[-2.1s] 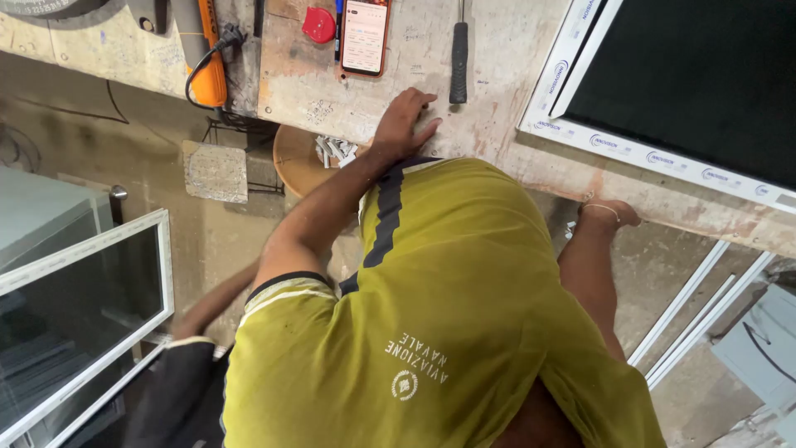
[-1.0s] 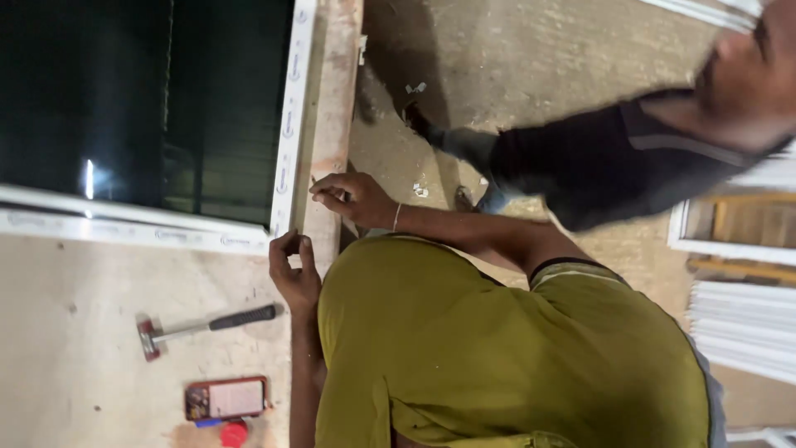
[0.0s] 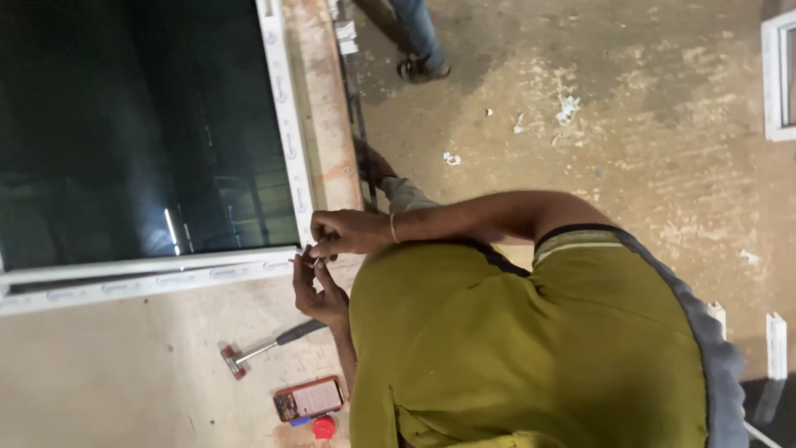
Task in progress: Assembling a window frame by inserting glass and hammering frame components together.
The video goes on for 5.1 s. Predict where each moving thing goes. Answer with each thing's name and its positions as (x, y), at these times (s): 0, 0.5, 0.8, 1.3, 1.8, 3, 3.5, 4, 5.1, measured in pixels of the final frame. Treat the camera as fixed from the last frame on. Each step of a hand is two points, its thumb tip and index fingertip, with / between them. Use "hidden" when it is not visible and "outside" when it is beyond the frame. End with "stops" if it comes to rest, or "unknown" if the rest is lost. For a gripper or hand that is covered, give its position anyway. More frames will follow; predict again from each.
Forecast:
white glazing bead strip: (143, 265) (143, 265) (143, 265) (143, 265) (143, 265) (134, 272) (132, 272) (128, 274) (122, 275)
thin cigarette: (292, 261) (285, 295) (286, 283) (284, 285) (285, 286) (285, 302) (283, 304) hidden hidden
left hand: (317, 262)/(294, 252) (305, 296)/(290, 290) (304, 288)/(289, 281) (301, 290)/(291, 280) (302, 291)/(291, 280) (304, 301)/(289, 297) stops
right hand: (316, 257)/(321, 240) (318, 276)/(319, 261) (326, 284)/(323, 270) (323, 286)/(320, 271) (320, 287)/(320, 273) (292, 260)/(281, 243) stops

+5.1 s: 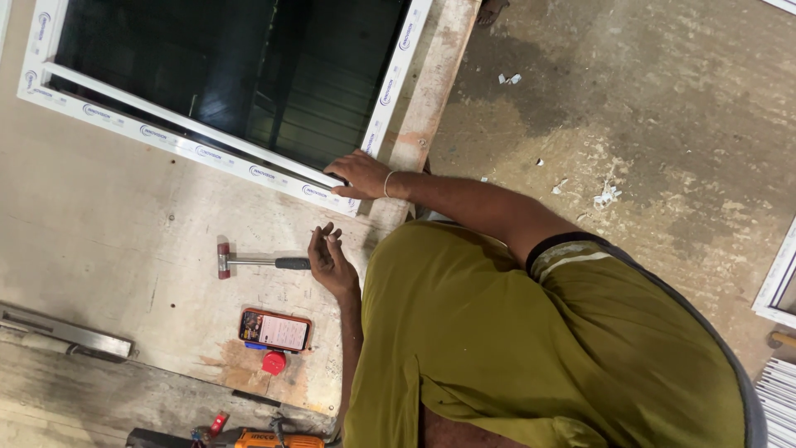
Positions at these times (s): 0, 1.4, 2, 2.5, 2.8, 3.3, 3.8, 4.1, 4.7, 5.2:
white glazing bead strip: (190, 124) (181, 132) (181, 131) (179, 130) (179, 131) (189, 137) (249, 180) (251, 178) (288, 169) (292, 186)
right hand: (333, 193)/(327, 170) (331, 194)/(324, 172) (330, 195)/(323, 171) (329, 195)/(323, 172) (330, 195)/(324, 172) (332, 197)/(325, 173) (328, 198)/(318, 177) (332, 190)/(316, 167) (335, 169)/(326, 153) (334, 216)/(320, 155)

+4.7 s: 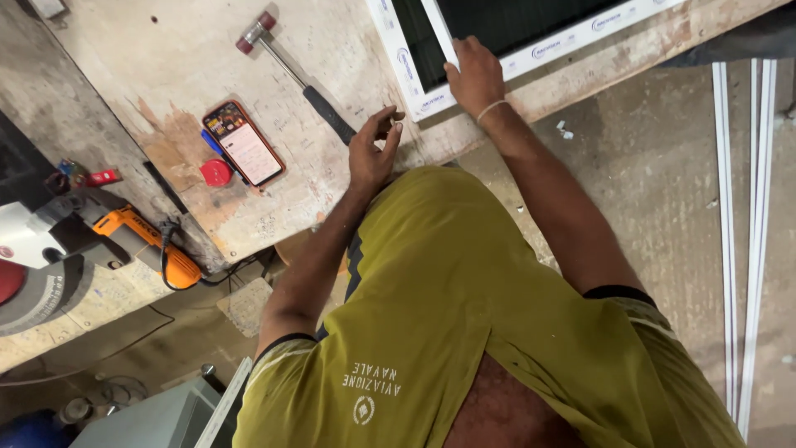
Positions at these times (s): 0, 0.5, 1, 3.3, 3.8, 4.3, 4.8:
red-faced mallet with black grip: (301, 85) (301, 85) (301, 85) (477, 120) (465, 129) (456, 137) (457, 123)
white glazing bead strip: (438, 22) (434, 39) (417, 42) hidden hidden hidden (408, 49)
left hand: (399, 126)/(394, 105) (392, 132)/(384, 112) (376, 134)/(368, 113) unknown
right hand: (446, 65)/(455, 43) (402, 104)/(450, 39) (406, 98)/(425, 48) (472, 152)/(479, 133) (473, 157)/(479, 141) (464, 168)/(477, 146) (460, 161)/(473, 137)

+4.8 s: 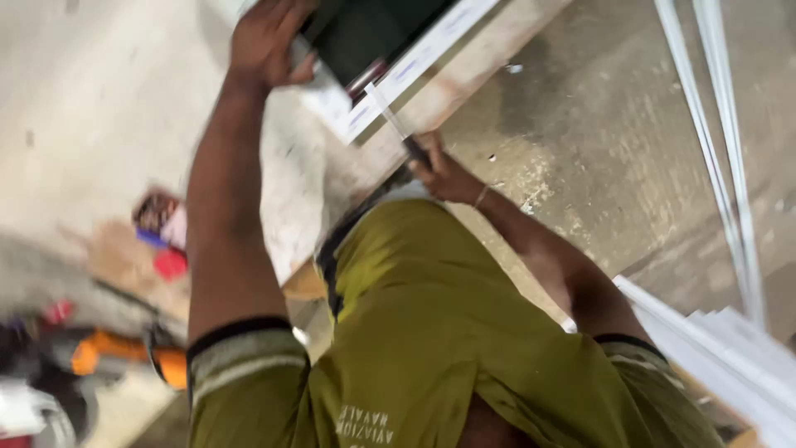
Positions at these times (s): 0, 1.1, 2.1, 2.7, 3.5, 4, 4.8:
red-faced mallet with black grip: (396, 124) (412, 120) (404, 110) (424, 108) (414, 102) stops
white glazing bead strip: (317, 68) outside outside outside outside outside outside
left hand: (310, 57)/(308, 8) (317, 27)/outside (308, 25)/outside (319, 20)/outside (312, 14)/outside stops
right hand: (413, 162)/(418, 132) (414, 153)/(411, 123) (412, 139)/(407, 123) (421, 142)/(420, 123) (415, 133)/(414, 114) stops

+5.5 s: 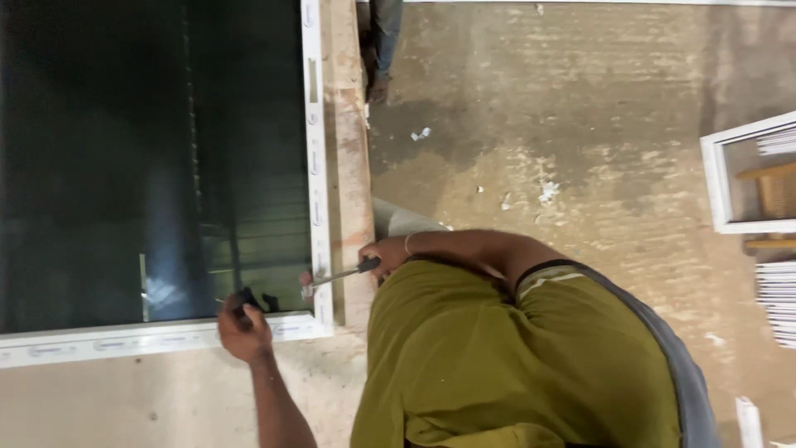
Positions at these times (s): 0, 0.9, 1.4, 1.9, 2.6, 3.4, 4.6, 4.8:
red-faced mallet with black grip: (348, 273) (347, 269) (355, 266) (347, 266) (333, 268) (343, 267) (365, 248) (369, 251)
white glazing bead strip: (149, 329) (141, 329) (154, 326) (258, 314) stops
left hand: (251, 299)/(237, 293) (246, 300)/(231, 293) (255, 300)/(238, 294) (264, 304)/(241, 300) (418, 296)/(352, 277) (264, 329)/(252, 342) (359, 399)/(345, 371) outside/(464, 428)
right hand: (378, 276)/(369, 266) (371, 276)/(367, 266) (376, 274)/(370, 261) (372, 279)/(367, 269) (358, 279)/(360, 274) (363, 282)/(363, 278) (383, 267)/(383, 259) (385, 270)/(385, 261)

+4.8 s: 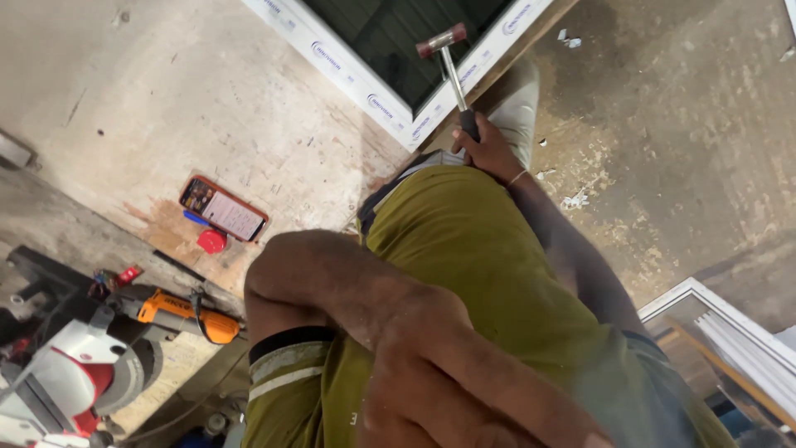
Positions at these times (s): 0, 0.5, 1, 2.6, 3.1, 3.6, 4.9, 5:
red-faced mallet with black grip: (460, 100) (468, 97) (463, 123) (475, 65) (423, 103) (431, 35) (320, 5) outside
white glazing bead strip: (336, 44) (336, 44) (397, 99) (361, 77) (355, 76) (350, 75) (254, 4) (254, 4)
white window frame with dark glass: (404, 35) (404, 35) (429, 66) (419, 56) (431, 28) outside outside outside
left hand: (515, 432)/(555, 411) (349, 77)/(320, 48) (378, 121)/(366, 71) (372, 133)/(361, 69) unknown
right hand: (455, 132)/(459, 123) (466, 130)/(467, 121) (471, 151)/(474, 131) (460, 109)/(465, 67) (447, 95)/(458, 54) (425, 74)/(428, 28) (339, 21)/outside (327, 1)/outside

